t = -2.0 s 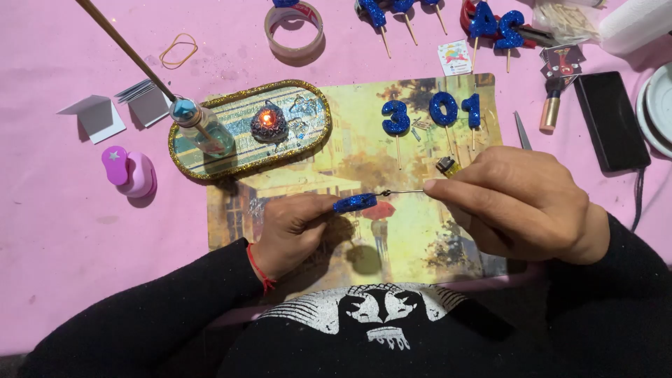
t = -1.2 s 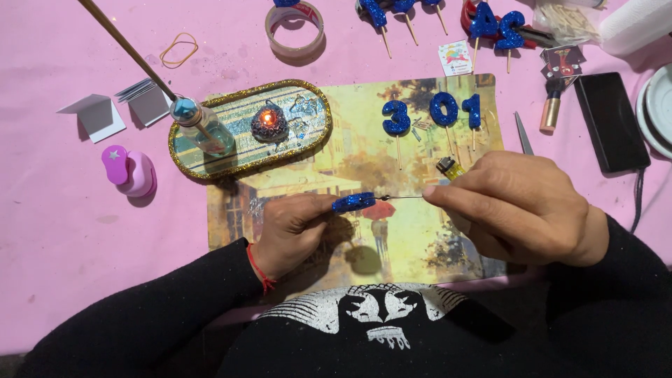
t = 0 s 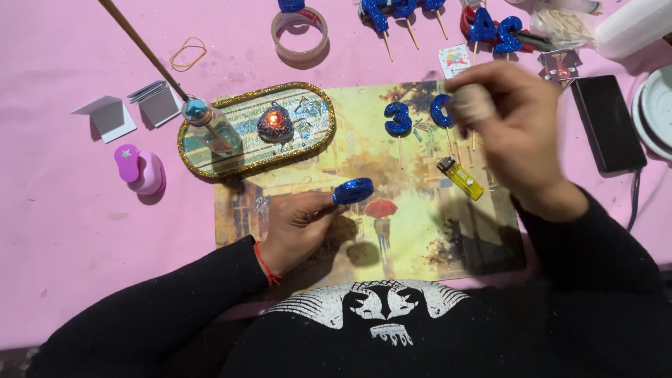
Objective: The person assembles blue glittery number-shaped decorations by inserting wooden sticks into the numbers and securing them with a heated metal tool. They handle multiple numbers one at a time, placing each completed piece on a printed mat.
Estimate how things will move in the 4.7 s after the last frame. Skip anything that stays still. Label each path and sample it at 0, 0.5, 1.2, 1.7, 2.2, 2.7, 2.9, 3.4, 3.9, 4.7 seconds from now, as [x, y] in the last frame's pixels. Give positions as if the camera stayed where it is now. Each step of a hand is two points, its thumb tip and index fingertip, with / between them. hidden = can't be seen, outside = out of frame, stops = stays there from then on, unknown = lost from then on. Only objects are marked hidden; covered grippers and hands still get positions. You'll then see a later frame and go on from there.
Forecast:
blue glitter number 9: [353, 191] [369, 215] [369, 213] [370, 214] [369, 212] stops
opened metal safety pin: [367, 155] [349, 136] [339, 151] stops
short thin wick piece: hidden hidden hidden hidden [419, 131] [421, 142] [401, 166] hidden hidden hidden
left hand: [337, 206]/[346, 195] [342, 221]/[357, 217] [339, 223]/[355, 217] [341, 226]/[355, 219] [341, 223]/[357, 217] [337, 220]/[354, 213] [345, 219]/[356, 212] stops
right hand: [455, 93]/[447, 87] [356, 151]/[351, 148] [344, 155]/[341, 155] [440, 135]/[437, 132] [421, 142]/[427, 144] [428, 146]/[434, 141] [418, 170]/[404, 160] [400, 204]/[406, 201] [395, 195]/[393, 198] [395, 198]/[386, 197]

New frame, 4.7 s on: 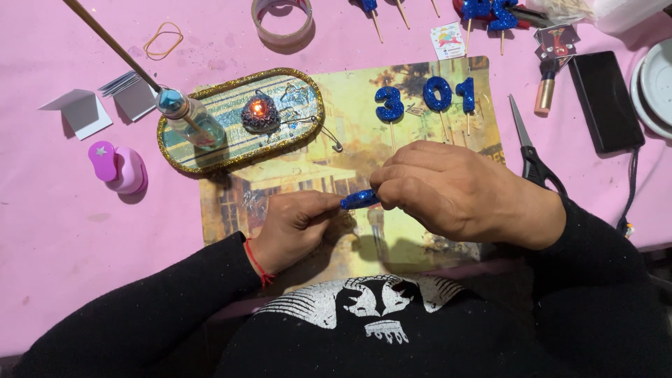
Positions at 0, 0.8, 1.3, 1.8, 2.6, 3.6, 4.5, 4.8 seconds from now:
blue glitter number 9: [359, 198] [353, 185] [327, 162] [358, 107] [358, 101] stops
blue glitter number 7: [368, 4] [368, 4] [368, 4] [368, 4] [368, 4] outside [329, 135] [325, 149]
left hand: [336, 210]/[348, 203] [339, 206]/[342, 199] [335, 192]/[337, 182] [352, 205]/[348, 183] [362, 230]/[360, 226] [352, 218]/[354, 212] [333, 186]/[336, 176] [341, 196]/[339, 185]
right hand: [387, 189]/[377, 188] [418, 158]/[415, 140] [338, 206]/[329, 193] [362, 166]/[363, 164] [382, 158]/[383, 163] outside/[380, 1] [336, 172]/[334, 166] [344, 146]/[349, 138]

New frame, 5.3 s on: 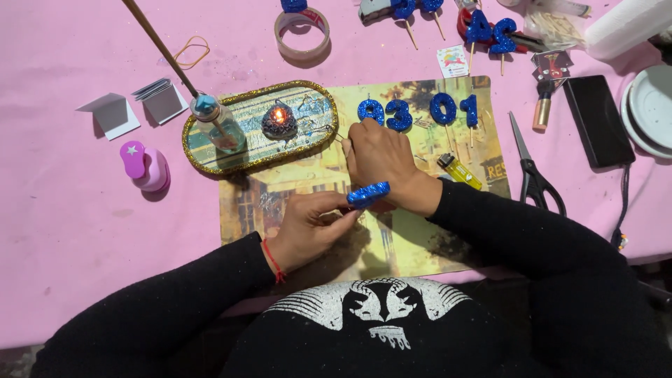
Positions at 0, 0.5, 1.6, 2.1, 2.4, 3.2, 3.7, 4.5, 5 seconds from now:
opened metal safety pin: [339, 136] hidden [313, 118] [313, 119] [313, 117] [314, 116] [315, 117] stops
right hand: [346, 143]/[358, 144] [358, 118]/[366, 120] [323, 130]/[321, 134] [322, 133]/[321, 135] [323, 130]/[322, 134] [325, 130]/[323, 133] [323, 127]/[321, 131] [325, 128]/[325, 137] [324, 129]/[322, 132]

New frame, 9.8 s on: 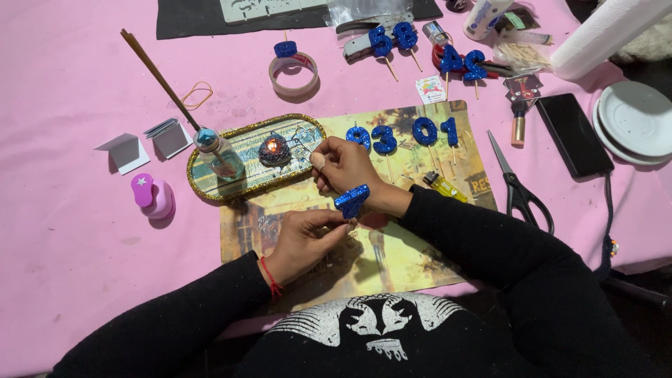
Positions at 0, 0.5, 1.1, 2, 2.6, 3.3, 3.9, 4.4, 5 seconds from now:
opened metal safety pin: [304, 149] [305, 149] [305, 149] [305, 149] [304, 149] [305, 150] [306, 150] [305, 149] [344, 77]
right hand: [313, 157]/[310, 158] [313, 156]/[310, 159] [313, 156]/[310, 158] [313, 158]/[310, 158] [313, 157]/[310, 159] [313, 156]/[310, 159] [315, 156]/[313, 159] [314, 155]/[312, 159] [370, 105]/[365, 104]

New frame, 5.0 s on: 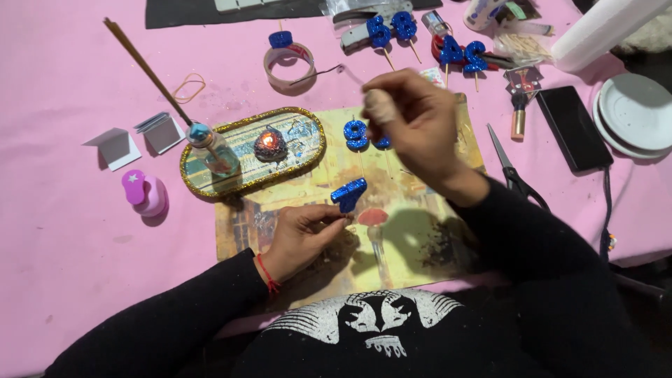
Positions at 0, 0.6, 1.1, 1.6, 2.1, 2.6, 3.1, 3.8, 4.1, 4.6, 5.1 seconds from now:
opened metal safety pin: [341, 69] [396, 178] [386, 179] [380, 177] [379, 178] stops
right hand: [369, 99]/[364, 98] [444, 166]/[432, 160] [418, 169]/[414, 166] [417, 165]/[405, 163] [418, 167]/[404, 164] [422, 161]/[402, 165] [420, 170]/[399, 168] [419, 172]/[399, 169] [421, 177]/[398, 171] stops

